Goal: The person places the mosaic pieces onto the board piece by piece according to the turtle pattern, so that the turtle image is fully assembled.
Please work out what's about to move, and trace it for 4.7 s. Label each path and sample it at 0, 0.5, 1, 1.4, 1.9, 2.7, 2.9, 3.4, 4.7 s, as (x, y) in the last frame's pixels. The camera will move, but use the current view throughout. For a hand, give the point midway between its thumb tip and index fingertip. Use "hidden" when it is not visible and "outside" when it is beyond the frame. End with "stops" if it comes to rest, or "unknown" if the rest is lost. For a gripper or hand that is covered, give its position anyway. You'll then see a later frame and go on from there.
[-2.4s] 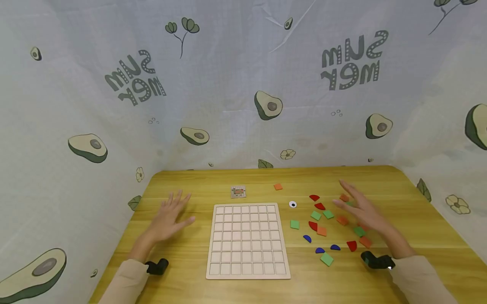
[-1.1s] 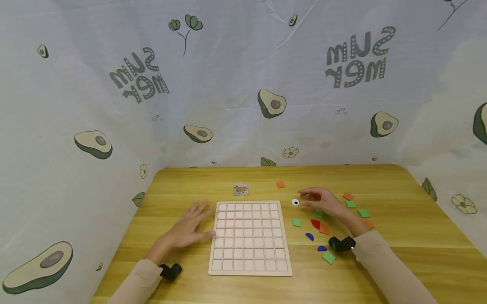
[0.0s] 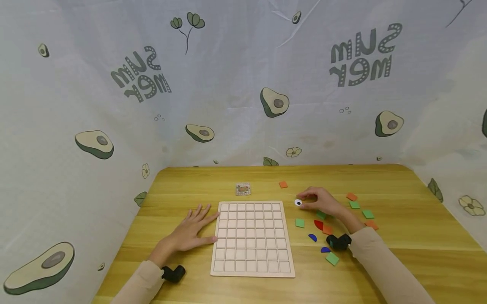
white round eye piece: (298, 203) (299, 203) (299, 204) (298, 201) (286, 198) (245, 204) (237, 207) (226, 211) (224, 214)
right hand: (308, 203) (307, 204) (307, 206) (307, 203) (296, 201) (254, 208) (245, 211) (234, 213) (231, 216)

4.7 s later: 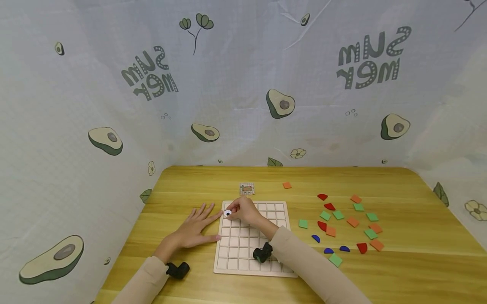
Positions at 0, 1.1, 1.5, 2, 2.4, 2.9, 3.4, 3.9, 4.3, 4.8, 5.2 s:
right hand: (235, 216) (250, 204) (271, 195) (298, 187) (317, 185) (325, 190) (332, 194) stops

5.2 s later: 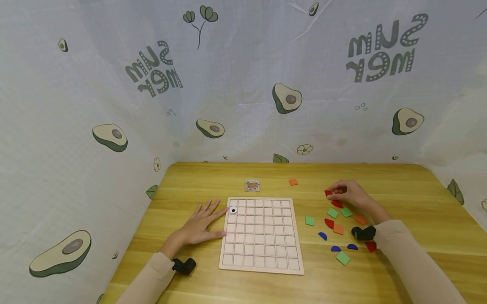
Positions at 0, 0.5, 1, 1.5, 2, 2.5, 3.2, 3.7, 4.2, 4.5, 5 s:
red quarter-circle piece: (329, 193) (328, 190) (317, 187) (295, 189) (267, 197) (247, 204) (240, 208) stops
right hand: (338, 195) (337, 194) (326, 190) (304, 191) (275, 200) (255, 207) (245, 213) stops

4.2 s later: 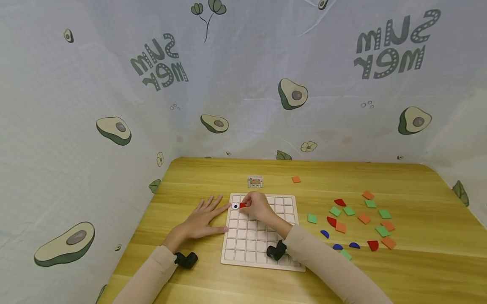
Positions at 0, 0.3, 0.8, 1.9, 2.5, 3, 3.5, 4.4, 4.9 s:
right hand: (249, 209) (250, 209) (250, 209) (263, 197) (286, 187) (303, 185) (313, 187) (351, 193) (373, 198)

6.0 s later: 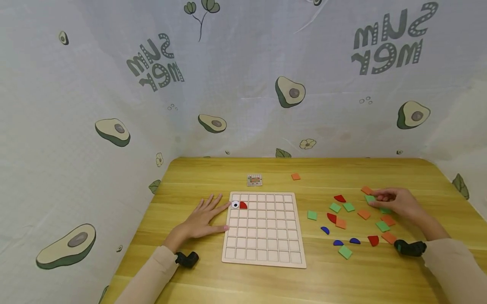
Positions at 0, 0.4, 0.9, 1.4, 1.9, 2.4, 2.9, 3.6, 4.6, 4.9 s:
green square piece: (371, 199) (370, 199) (367, 197) (342, 188) (303, 187) (264, 195) (246, 205) (240, 209) (235, 212) (235, 212)
right hand: (382, 200) (382, 202) (381, 201) (355, 191) (315, 190) (275, 199) (255, 209) (248, 212) (243, 214) (243, 214)

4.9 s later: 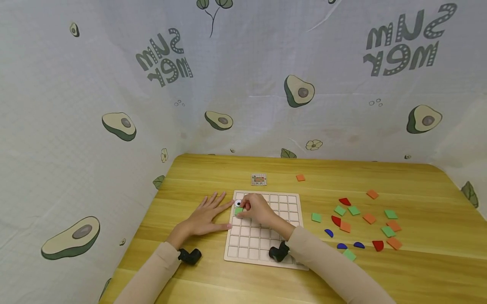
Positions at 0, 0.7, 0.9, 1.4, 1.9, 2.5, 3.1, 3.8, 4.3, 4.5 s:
green square piece: (317, 217) (317, 217) (317, 217) (317, 217) (317, 217) (317, 217) (316, 217) (317, 218) (313, 213) (307, 211)
right hand: (247, 214) (246, 214) (247, 213) (259, 207) (288, 205) (319, 213) (327, 218) (328, 221) (323, 216) (318, 214)

